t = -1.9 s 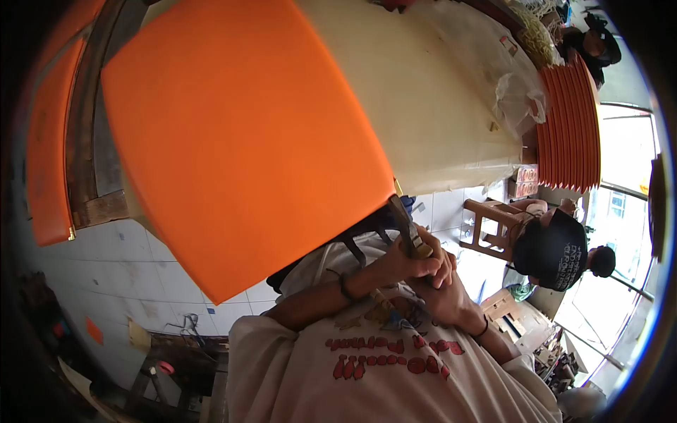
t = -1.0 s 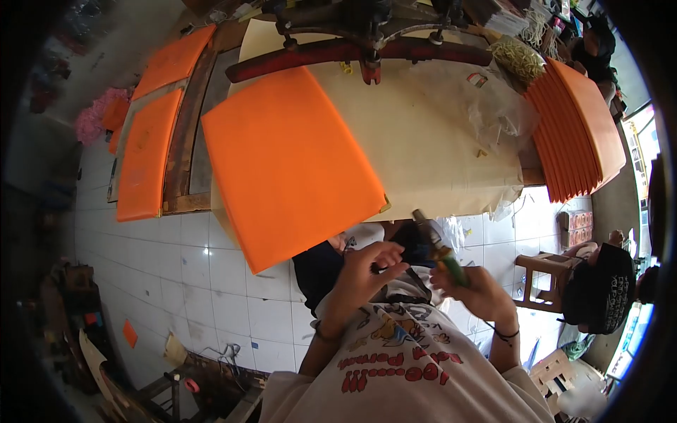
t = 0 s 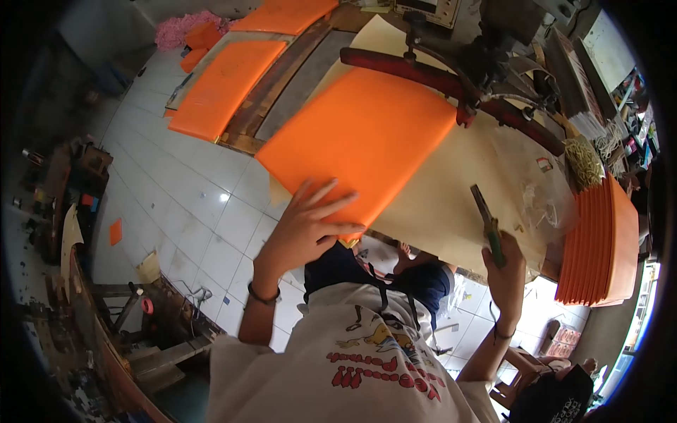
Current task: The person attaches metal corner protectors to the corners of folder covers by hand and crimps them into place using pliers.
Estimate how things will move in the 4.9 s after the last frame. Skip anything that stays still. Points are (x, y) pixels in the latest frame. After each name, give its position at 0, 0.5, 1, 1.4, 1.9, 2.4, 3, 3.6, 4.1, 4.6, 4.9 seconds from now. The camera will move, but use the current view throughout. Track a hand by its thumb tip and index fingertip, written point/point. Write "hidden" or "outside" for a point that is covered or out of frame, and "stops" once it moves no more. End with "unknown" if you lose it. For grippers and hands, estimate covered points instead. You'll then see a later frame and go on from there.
orange folder cover: (358, 148) (353, 147) (340, 145) (336, 145) (331, 148) (322, 153) (322, 160) (320, 164) stops
green-handled pliers: (490, 225) (462, 252) (483, 202) (476, 197) (477, 192) (419, 254) (381, 276) stops
left hand: (337, 236)/(356, 225) (325, 215)/(340, 215) (309, 219)/(324, 214) (312, 217)/(322, 213) (311, 245)/(308, 221) (303, 243)/(308, 221) (314, 224)/(305, 218) (316, 226)/(311, 214) stops
right hand: (488, 251)/(490, 231) (453, 275)/(455, 261) (478, 222)/(486, 207) (464, 139)/(470, 129) (469, 218)/(489, 191) (408, 289)/(399, 280) (377, 310)/(366, 301) (382, 311)/(362, 292) (380, 301)/(365, 293) (380, 303)/(367, 290) (376, 296)/(368, 280)

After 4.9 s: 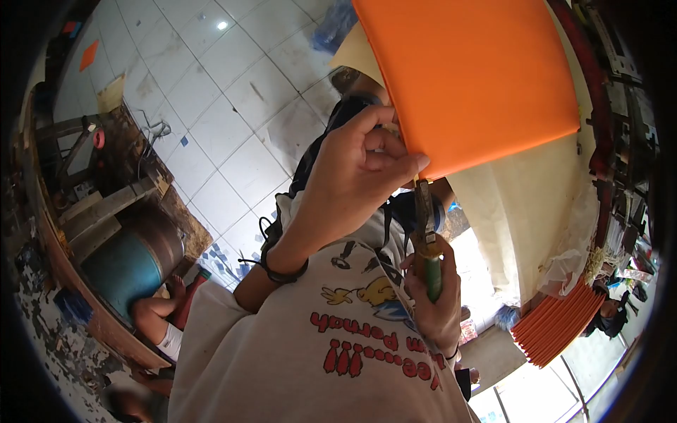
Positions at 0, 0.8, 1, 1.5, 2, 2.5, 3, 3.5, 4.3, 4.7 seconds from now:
green-handled pliers: (428, 243) (426, 242) (425, 248) (426, 251) (425, 256) (428, 268) (425, 262) (420, 247) (426, 261) (429, 256)
left hand: (423, 159)/(411, 128) (417, 154)/(408, 125) (388, 192)/(385, 182) (441, 280)/(446, 270) (416, 290)/(454, 268) (439, 286)/(439, 279) (428, 287)/(425, 274) (442, 266)/(421, 264) (439, 211)/(443, 214) (426, 154)/(429, 162)
right hand: (421, 274)/(421, 248) (420, 272)/(418, 244) (420, 277)/(418, 250) (415, 288)/(425, 252) (411, 282)/(424, 239) (404, 289)/(415, 248) (405, 294)/(422, 245) (407, 284)/(413, 263) (411, 282)/(420, 270) (420, 290)/(416, 264)

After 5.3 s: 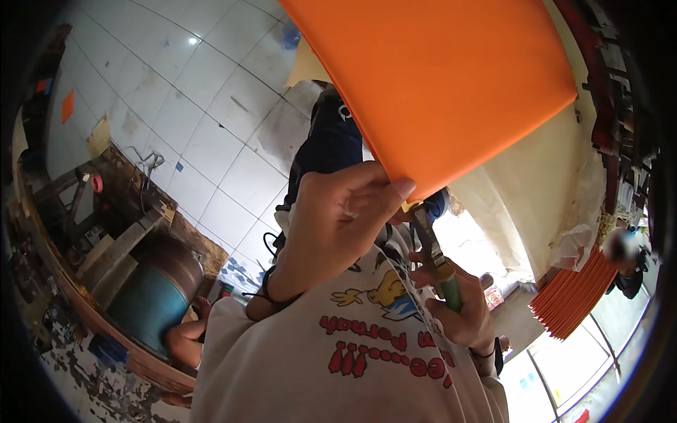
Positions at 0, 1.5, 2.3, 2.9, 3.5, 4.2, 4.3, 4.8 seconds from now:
orange folder cover: (436, 74) (436, 57) (414, 70) (414, 70) (414, 70) (414, 70) (414, 70) (425, 44)
green-handled pliers: (440, 268) (435, 257) (427, 244) (423, 244) (422, 223) (422, 234) (425, 238) (430, 254)
left hand: (407, 183)/(408, 179) (399, 197)/(393, 188) (469, 241)/(428, 266) (466, 241)/(432, 260) (469, 224)/(429, 254) (452, 240)/(441, 236) (445, 228)/(440, 226) (402, 167)/(410, 175)
right hand: (437, 304)/(417, 276) (414, 279)/(425, 258) (419, 288)/(422, 276) (417, 281)/(431, 248) (406, 275)/(417, 261) (412, 277)/(407, 262) (414, 279)/(407, 263) (414, 296)/(401, 262)

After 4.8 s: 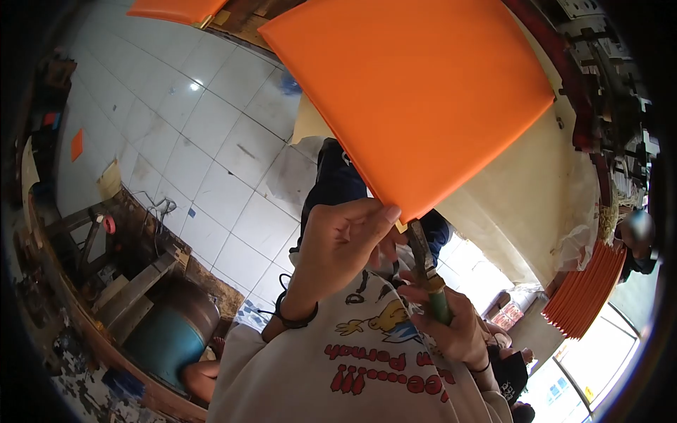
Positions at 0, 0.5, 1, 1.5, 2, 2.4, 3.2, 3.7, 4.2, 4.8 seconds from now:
orange folder cover: (407, 90) (412, 105) (416, 108) (419, 111) (420, 110) (427, 104) (427, 99) (421, 97) (420, 97) (422, 80)
green-handled pliers: (429, 279) (447, 282) (448, 282) (445, 284) (441, 282) (445, 280) (445, 276) (446, 273) (446, 271) (445, 267)
left hand: (392, 209)/(402, 214) (408, 218)/(415, 213) (404, 217)/(412, 216) (403, 216)/(415, 213) (402, 216)/(413, 210) (402, 216)/(411, 211) (405, 212)/(413, 214) stops
right hand: (418, 317)/(405, 289) (441, 321)/(422, 286) (446, 317)/(425, 292) (435, 319)/(420, 292) (428, 312)/(416, 288) (429, 318)/(416, 289) (432, 309)/(421, 288) (439, 294)/(438, 277) (433, 310)/(422, 272) (441, 309)/(438, 265)

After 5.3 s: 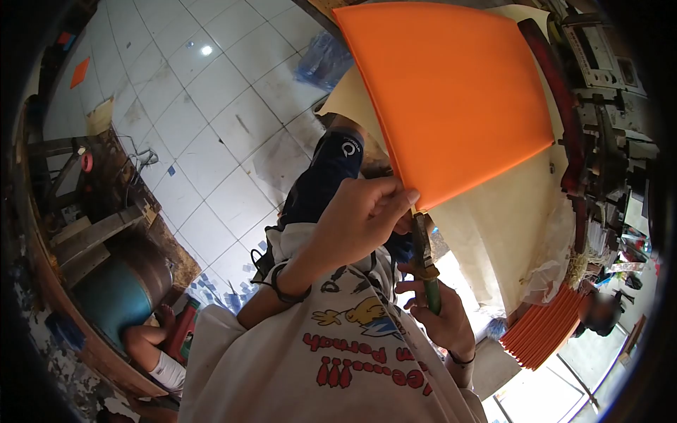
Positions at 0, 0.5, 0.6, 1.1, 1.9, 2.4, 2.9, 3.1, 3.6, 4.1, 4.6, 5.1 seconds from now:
orange folder cover: (453, 97) (450, 97) (450, 96) (447, 97) (452, 101) (452, 101) (455, 96) (449, 103) (445, 102) (446, 100) (461, 100) (484, 106)
green-handled pliers: (426, 268) (428, 267) (428, 267) (431, 270) (417, 263) (422, 265) (423, 266) (425, 270) (428, 272) (431, 267) (421, 256) (482, 267)
left hand: (412, 195)/(411, 204) (412, 199)/(414, 200) (412, 198)/(414, 197) (413, 197)/(414, 199) (437, 252)/(433, 265) (430, 238)/(437, 234) (414, 194)/(428, 200) (412, 194)/(424, 201) (406, 197)/(414, 198) (409, 194)/(415, 207) (421, 200)/(419, 203) (411, 200)/(403, 203)
right hand: (417, 310)/(403, 282) (422, 315)/(403, 281) (422, 312)/(403, 283) (418, 289)/(415, 277) (402, 292)/(405, 286) (415, 301)/(413, 293) (416, 301)/(410, 292) (416, 299)/(404, 284) (416, 300)/(405, 274) (422, 287)/(422, 272) (410, 286)/(410, 272) (473, 300)/(479, 292)

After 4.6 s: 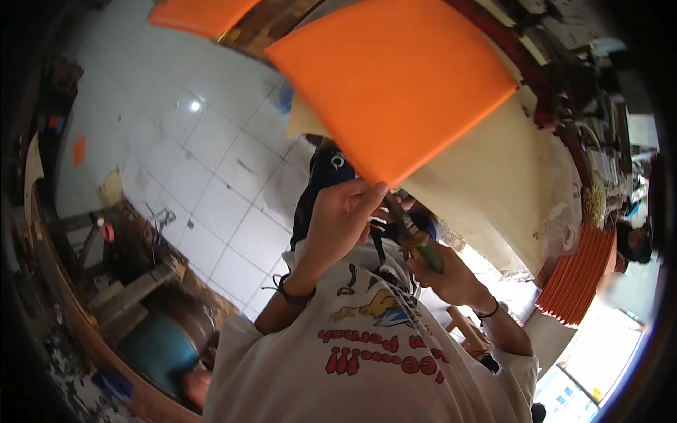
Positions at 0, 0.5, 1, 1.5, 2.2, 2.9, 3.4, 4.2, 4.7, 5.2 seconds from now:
orange folder cover: (394, 82) (417, 79) (406, 84) (401, 79) (403, 67) (399, 73) stops
green-handled pliers: (415, 237) (481, 232) (532, 185) (538, 205) stops
left hand: (381, 183)/(389, 187) (367, 184)/(371, 190) (315, 189)/(323, 195) (281, 184)/(280, 181) (296, 161)/(272, 137) (293, 167)/(270, 146) (291, 170)/(276, 150) (291, 170)/(273, 150) (286, 169)/(271, 150) (278, 160)/(274, 138)
right hand: (407, 267)/(406, 254) (480, 267)/(484, 256) (528, 208)/(548, 199) (511, 136)/(515, 121) (505, 139)/(512, 125) (507, 148)/(513, 133) (502, 148)/(508, 137) (498, 144)/(507, 125) (498, 147)/(507, 126) (505, 156)/(517, 134)

